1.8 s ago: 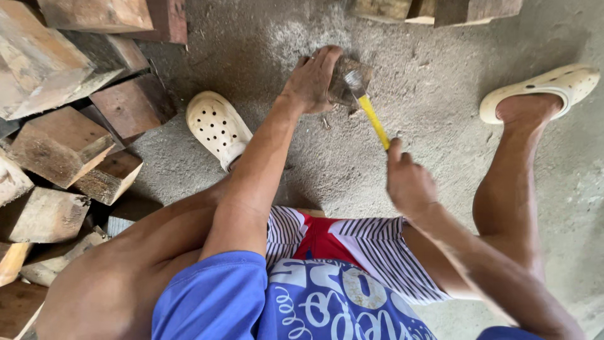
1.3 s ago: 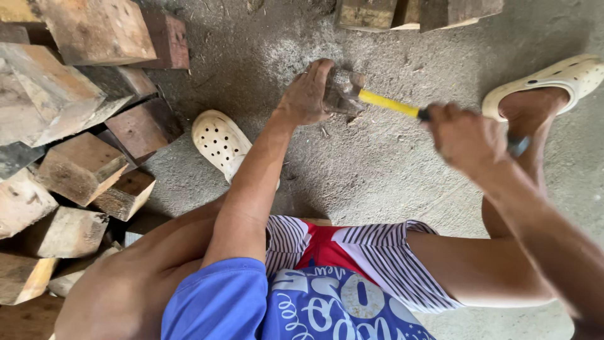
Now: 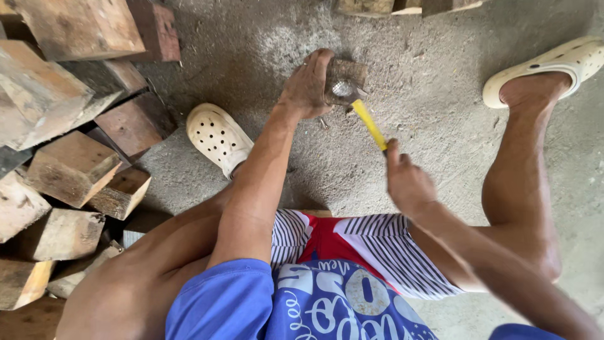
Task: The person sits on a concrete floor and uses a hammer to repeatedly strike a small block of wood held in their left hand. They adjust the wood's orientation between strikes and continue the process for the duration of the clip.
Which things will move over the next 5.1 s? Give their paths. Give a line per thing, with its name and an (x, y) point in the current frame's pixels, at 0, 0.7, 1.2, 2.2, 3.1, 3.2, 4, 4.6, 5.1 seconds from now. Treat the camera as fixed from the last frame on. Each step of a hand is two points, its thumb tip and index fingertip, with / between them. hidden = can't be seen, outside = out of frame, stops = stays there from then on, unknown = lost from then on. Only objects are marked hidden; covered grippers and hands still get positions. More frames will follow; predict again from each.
yellow-handled claw hammer: (370, 126) (399, 87) (404, 112) (387, 122) (404, 116) (400, 116) (416, 117) (453, 118) (363, 94)
dark weathered wood block: (345, 81) (339, 85) (341, 84) (341, 84) (342, 82) (344, 82) (345, 71) (305, 44) (308, 51)
left hand: (330, 108)/(331, 56) (333, 106)/(326, 58) (334, 101)/(331, 57) (338, 100)/(328, 57) (331, 99)/(332, 55) (336, 95)/(330, 54) (345, 100)/(325, 51) (315, 69)/(279, 34) (314, 66)/(283, 37)
right hand: (395, 169)/(393, 141) (428, 99)/(443, 115) (417, 148)/(415, 144) (408, 145)/(426, 147) (409, 162)/(408, 157) (400, 153)/(395, 154) (404, 175)/(404, 168) (431, 157)/(427, 143) (355, 107)/(357, 109)

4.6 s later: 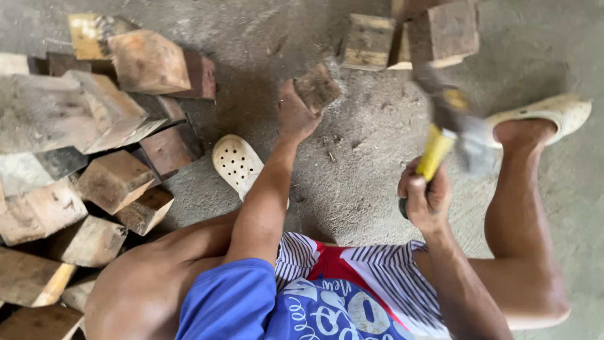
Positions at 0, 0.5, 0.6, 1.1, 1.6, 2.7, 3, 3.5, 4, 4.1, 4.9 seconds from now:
yellow-handled claw hammer: (439, 142) (366, 128) (404, 108) (373, 123) (352, 134) (394, 161) (394, 147) (339, 114) (337, 112) (345, 109) (366, 105)
left hand: (325, 107)/(296, 80) (324, 106)/(299, 83) (321, 101)/(294, 79) (322, 107)/(295, 77) (325, 108)/(296, 73) (321, 93)/(296, 75) (322, 118)/(298, 84) (321, 115)/(287, 84) (319, 117)/(285, 84) (319, 118)/(285, 84) (319, 112)/(285, 82)
right hand: (422, 174)/(419, 163) (359, 139)/(361, 141) (390, 135)/(384, 136) (366, 138)/(365, 146) (351, 152)/(355, 153) (385, 176)/(390, 171) (387, 170)/(394, 150) (343, 141)/(346, 136) (343, 134)/(349, 132) (347, 140)/(352, 138) (349, 134)/(355, 134)

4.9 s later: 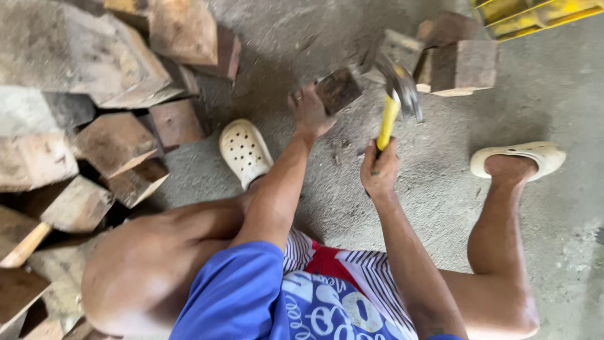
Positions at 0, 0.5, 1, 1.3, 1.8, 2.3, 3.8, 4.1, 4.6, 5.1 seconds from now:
yellow-handled claw hammer: (389, 118) (359, 135) (377, 168) (387, 172) (477, 210) (377, 166) hidden hidden (380, 166) (394, 153)
dark weathered wood block: (338, 91) (335, 91) (341, 92) (340, 104) (338, 97) (329, 99) hidden outside outside outside
left hand: (337, 117)/(311, 82) (334, 115)/(314, 80) (345, 113)/(327, 87) (339, 105)/(314, 90) (333, 127)/(306, 85) (338, 124)/(305, 85) unknown
right hand: (367, 142)/(373, 143) (362, 157)/(363, 155) (367, 184)/(374, 185) (375, 190)/(383, 191) (417, 195)/(419, 187) (367, 183)/(372, 185) unknown

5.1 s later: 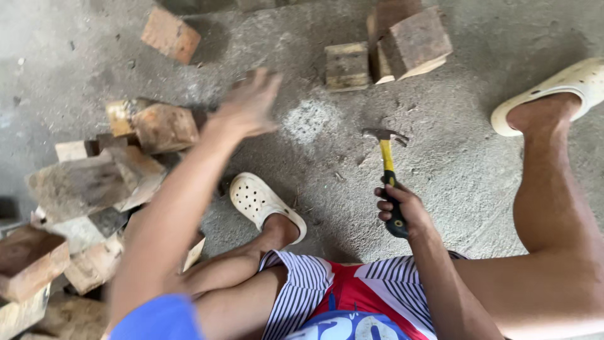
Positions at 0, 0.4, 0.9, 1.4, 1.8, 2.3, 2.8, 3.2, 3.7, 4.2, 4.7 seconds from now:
yellow-handled claw hammer: (388, 164) (399, 172) (390, 180) (391, 181) (387, 175) (393, 195) (387, 177) (387, 183) (389, 191) (394, 190) (394, 193)
grey-green wood block: (346, 66) (372, 83) (339, 121) (375, 120) (402, 118) stops
reddish-brown wood block: (257, 4) (257, 4) (257, 4) (257, 4) (257, 4) outside (280, 52) (310, 124) (315, 121) (319, 135) (319, 127)
left hand: (274, 129)/(274, 77) (368, 107)/(369, 60) (346, 153)/(315, 113) (375, 141)/(359, 106) (331, 94)/(321, 69) (262, 19)/outside (292, 79)/(261, 38) (309, 152)/(327, 130) (313, 147)/(317, 94) (332, 146)/(310, 91) (326, 147)/(308, 95)
right hand: (388, 187)/(383, 181) (396, 198)/(394, 192) (383, 197)/(380, 190) (382, 196)/(380, 192) (379, 192)/(377, 190) (375, 209)/(377, 206) (371, 195)/(372, 190) (371, 200)/(374, 196) (371, 206)/(376, 202) stops

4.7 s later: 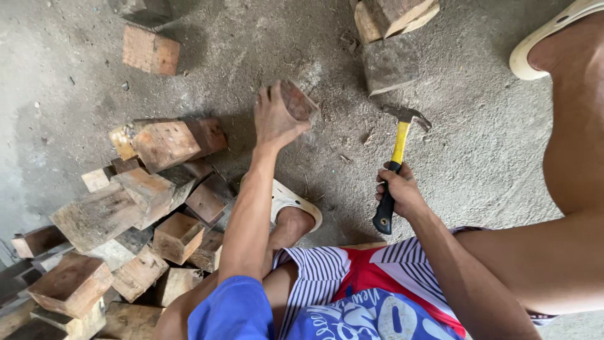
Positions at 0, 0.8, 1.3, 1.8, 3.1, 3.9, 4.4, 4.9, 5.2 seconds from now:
yellow-handled claw hammer: (399, 149) (403, 149) (402, 147) (408, 149) (408, 147) (407, 151) (398, 155) (366, 102) (358, 98)
reddish-brown wood block: (296, 104) (309, 107) (304, 101) (275, 68) (309, 81) (330, 116) (323, 103) (314, 94) (313, 96)
left hand: (310, 123)/(273, 73) (282, 85)/(277, 83) (319, 113)/(281, 73) (255, 82)/(263, 65) (328, 114)/(291, 82) (337, 138)/(307, 100) (341, 124)/(299, 97) (333, 114)/(299, 77) (332, 117)/(299, 77)
right hand: (380, 170)/(386, 164) (383, 172)/(390, 166) (381, 169)/(388, 164) (385, 172)/(394, 167) (385, 174)/(392, 169) (386, 172)/(392, 168) (392, 173)/(392, 168) (368, 131)/(374, 108) (361, 120)/(363, 101)

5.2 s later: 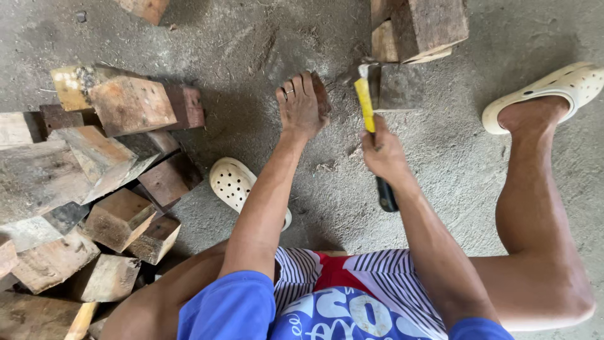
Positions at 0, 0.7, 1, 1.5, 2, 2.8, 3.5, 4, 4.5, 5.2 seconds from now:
yellow-handled claw hammer: (368, 113) (390, 84) (382, 90) (386, 136) (386, 162) (367, 135) (408, 138) (374, 147) (348, 135) (396, 130)
reddish-brown wood block: (315, 96) (318, 99) (318, 98) (312, 97) (323, 106) (326, 101) (324, 103) (325, 100) (326, 107) (333, 99)
left hand: (326, 122)/(305, 72) (329, 122)/(305, 74) (329, 122)/(305, 73) (332, 121)/(300, 75) (330, 140)/(291, 95) (336, 122)/(298, 96) (336, 125)/(299, 96) (336, 124)/(302, 95) (337, 123)/(307, 92) (341, 128)/(309, 91)
right hand: (367, 135)/(371, 117) (382, 117)/(382, 103) (379, 112)/(375, 105) (378, 154)/(378, 145) (380, 174)/(378, 169) (361, 157)/(363, 155) (384, 159)/(388, 154) (370, 157)/(373, 152) (368, 151)/(372, 146) (386, 154)/(390, 151)

